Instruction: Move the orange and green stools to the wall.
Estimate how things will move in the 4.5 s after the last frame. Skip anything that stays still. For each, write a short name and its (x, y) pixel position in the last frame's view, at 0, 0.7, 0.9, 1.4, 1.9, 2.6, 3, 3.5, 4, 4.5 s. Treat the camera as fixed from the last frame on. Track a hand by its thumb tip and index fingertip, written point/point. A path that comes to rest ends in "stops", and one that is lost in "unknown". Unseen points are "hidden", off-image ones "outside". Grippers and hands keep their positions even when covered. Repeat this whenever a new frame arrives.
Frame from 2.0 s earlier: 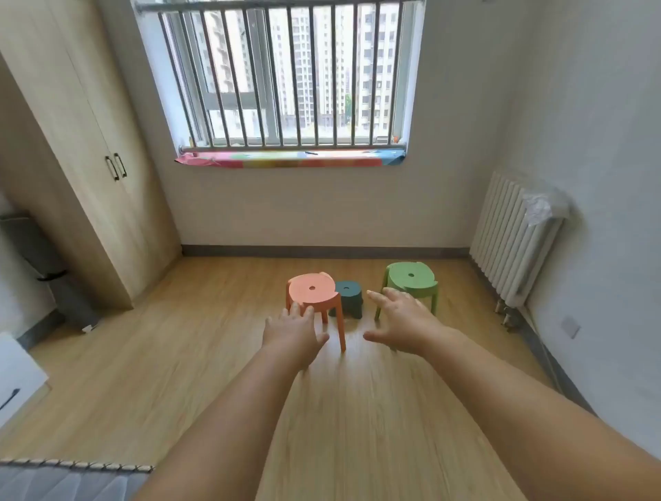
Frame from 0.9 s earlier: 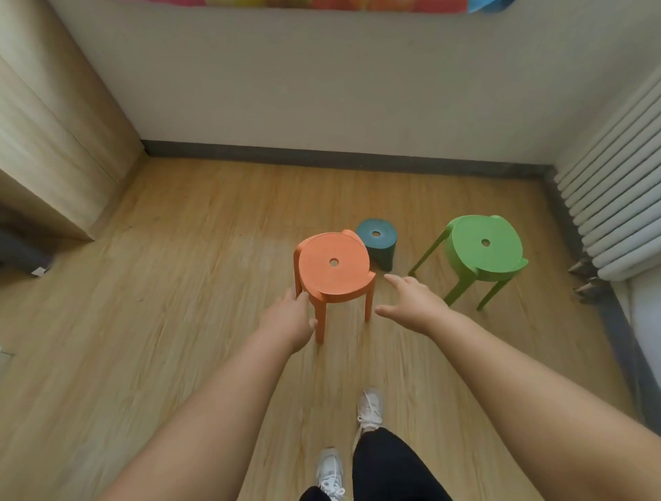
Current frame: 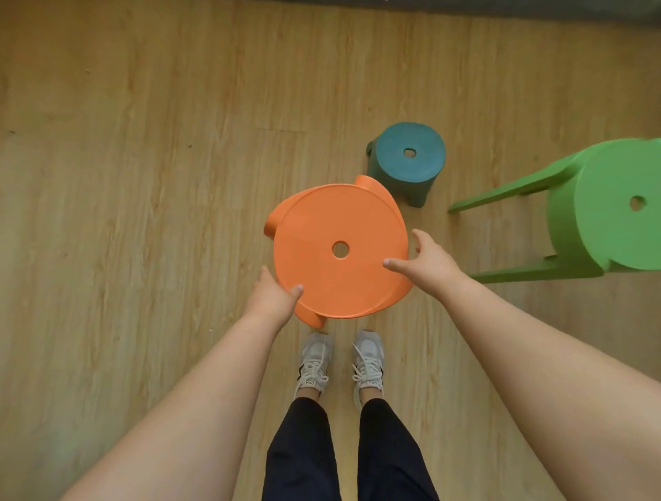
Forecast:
orange plastic stool: (340, 250) (356, 273) (388, 298) (513, 395) (660, 480) outside outside outside outside outside
left hand: (299, 285)/(261, 264) (324, 292)/(309, 280) (364, 313)/(347, 294) (596, 435)/(579, 397) outside outside outside outside outside outside
right hand: (382, 259)/(417, 227) (393, 279)/(411, 269) (440, 321)/(447, 312) outside/(623, 485) outside outside outside outside outside outside

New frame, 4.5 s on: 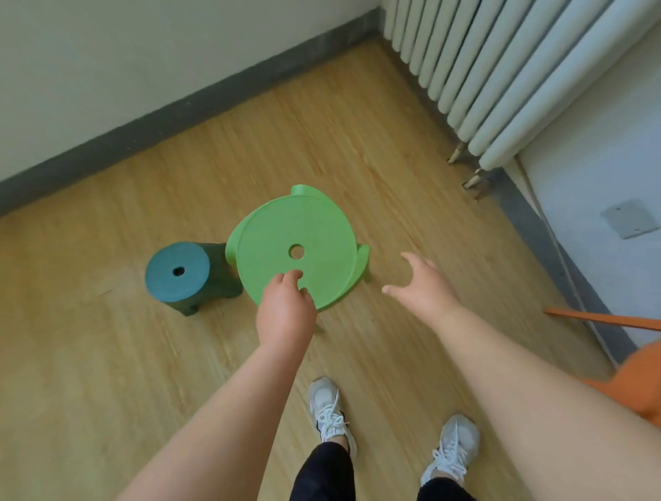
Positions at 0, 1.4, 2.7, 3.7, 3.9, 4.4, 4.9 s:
green plastic stool: (296, 251) (348, 277) outside outside outside outside outside
left hand: (299, 284)/(294, 264) (316, 264)/(294, 268) outside outside outside outside outside
right hand: (383, 286)/(403, 251) (378, 269)/(390, 257) outside outside outside outside outside

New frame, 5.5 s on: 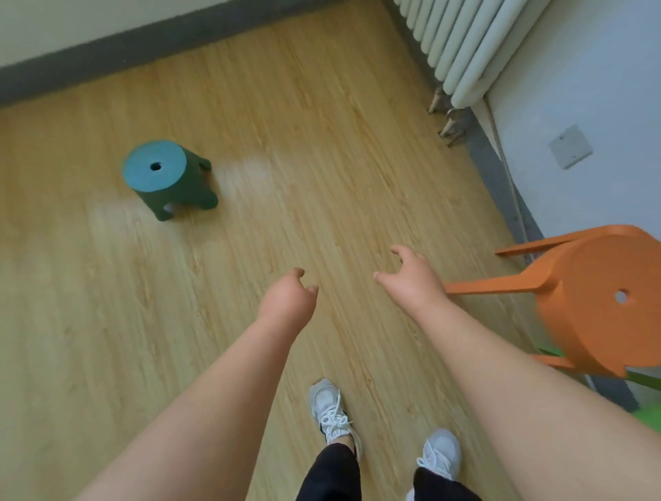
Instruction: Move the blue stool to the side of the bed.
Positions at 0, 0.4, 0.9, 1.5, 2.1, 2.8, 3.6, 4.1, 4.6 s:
small teal-blue stool: (163, 176) (163, 176) (163, 176) (163, 176) (163, 176) (167, 178) outside outside outside
left hand: (311, 280)/(297, 266) (215, 257)/(205, 250) (139, 201)/(131, 203) (82, 147)/(83, 158) (139, 166)/(137, 186) (142, 177)/(148, 187) outside outside outside
right hand: (376, 272)/(392, 245) (261, 238)/(274, 215) (172, 161)/(192, 137) (96, 112)/(114, 102) (124, 137)/(137, 125) (133, 155)/(147, 150) outside outside outside

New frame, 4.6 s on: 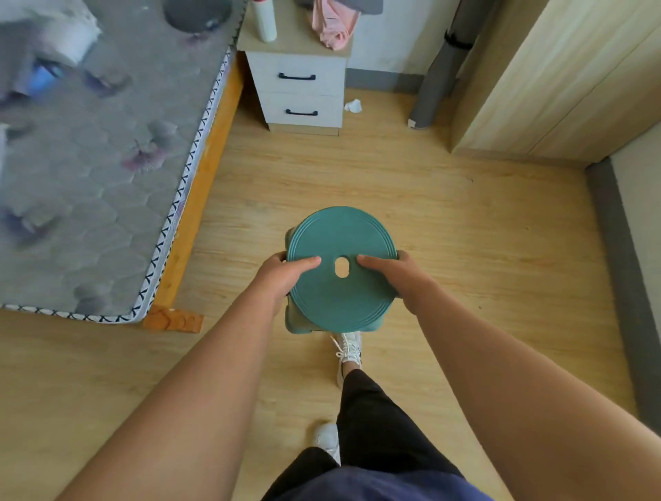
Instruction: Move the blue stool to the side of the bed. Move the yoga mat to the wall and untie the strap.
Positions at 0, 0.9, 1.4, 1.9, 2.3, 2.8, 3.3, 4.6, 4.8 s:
small teal-blue stool: (341, 269) (283, 183) (292, 214) (294, 228) (299, 228) (299, 228) (299, 228) hidden hidden
left hand: (320, 259)/(311, 258) (264, 158)/(255, 167) (275, 202)/(272, 205) (277, 214)/(274, 214) (277, 191)/(273, 190) (271, 134)/(269, 140) (352, 61)/(340, 69) outside outside
right hand: (356, 258)/(373, 257) (285, 158)/(301, 164) (293, 200)/(301, 202) (298, 217)/(307, 218) (290, 188)/(298, 187) (298, 122)/(310, 122) (374, 83)/(386, 80) outside outside

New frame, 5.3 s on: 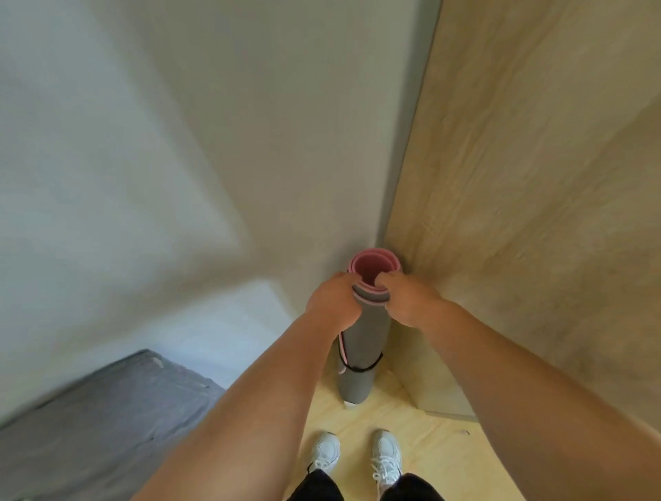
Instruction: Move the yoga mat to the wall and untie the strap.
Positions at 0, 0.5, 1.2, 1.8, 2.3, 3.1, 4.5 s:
rolled gray yoga mat with pink edging: (365, 331) (389, 364) (459, 481) outside outside outside hidden
black strap: (360, 368) (368, 391) outside outside outside outside hidden
left hand: (353, 296)/(361, 275) (385, 340)/(410, 314) outside outside unknown
right hand: (390, 298)/(376, 284) (415, 357)/(411, 346) outside outside unknown

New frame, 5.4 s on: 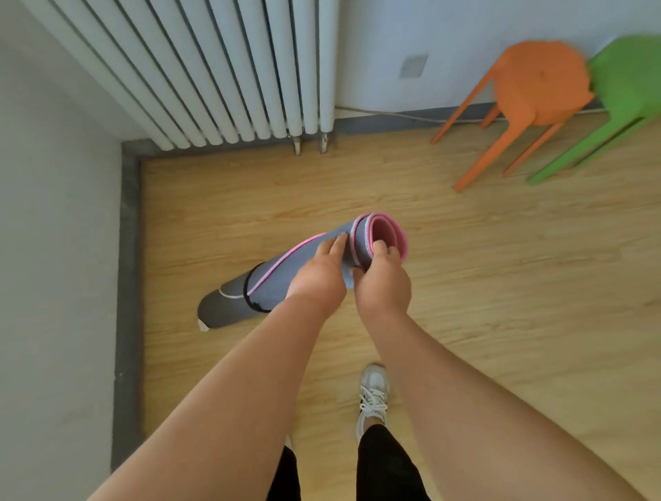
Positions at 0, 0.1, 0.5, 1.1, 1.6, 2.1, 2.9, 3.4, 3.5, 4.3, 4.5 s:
rolled gray yoga mat with pink edging: (289, 273) (308, 274) (351, 276) (328, 285) (314, 289) (301, 293) (297, 271) (295, 268) (294, 269) (294, 272) (297, 274)
black strap: (248, 289) (272, 284) (322, 280) (306, 288) (302, 289) (300, 291) (297, 271) (299, 268) (299, 268) (298, 268) (299, 245)
left hand: (322, 279)/(337, 230) (348, 275)/(360, 239) (396, 270)/(400, 255) (374, 285)/(384, 268) (351, 293)/(360, 280) (293, 308)/(294, 285) (300, 286)/(294, 251) (301, 280)/(293, 249) (300, 281)/(290, 250) (298, 283)/(288, 253) (298, 280)/(288, 258)
right hand: (360, 266)/(373, 247) (384, 266)/(397, 249) (426, 267)/(440, 256) (404, 277)/(412, 272) (389, 277)/(397, 263) (317, 301)/(319, 275) (310, 283)/(304, 254) (310, 277)/(304, 249) (306, 278)/(302, 246) (294, 256)/(295, 254) (303, 241)/(303, 241)

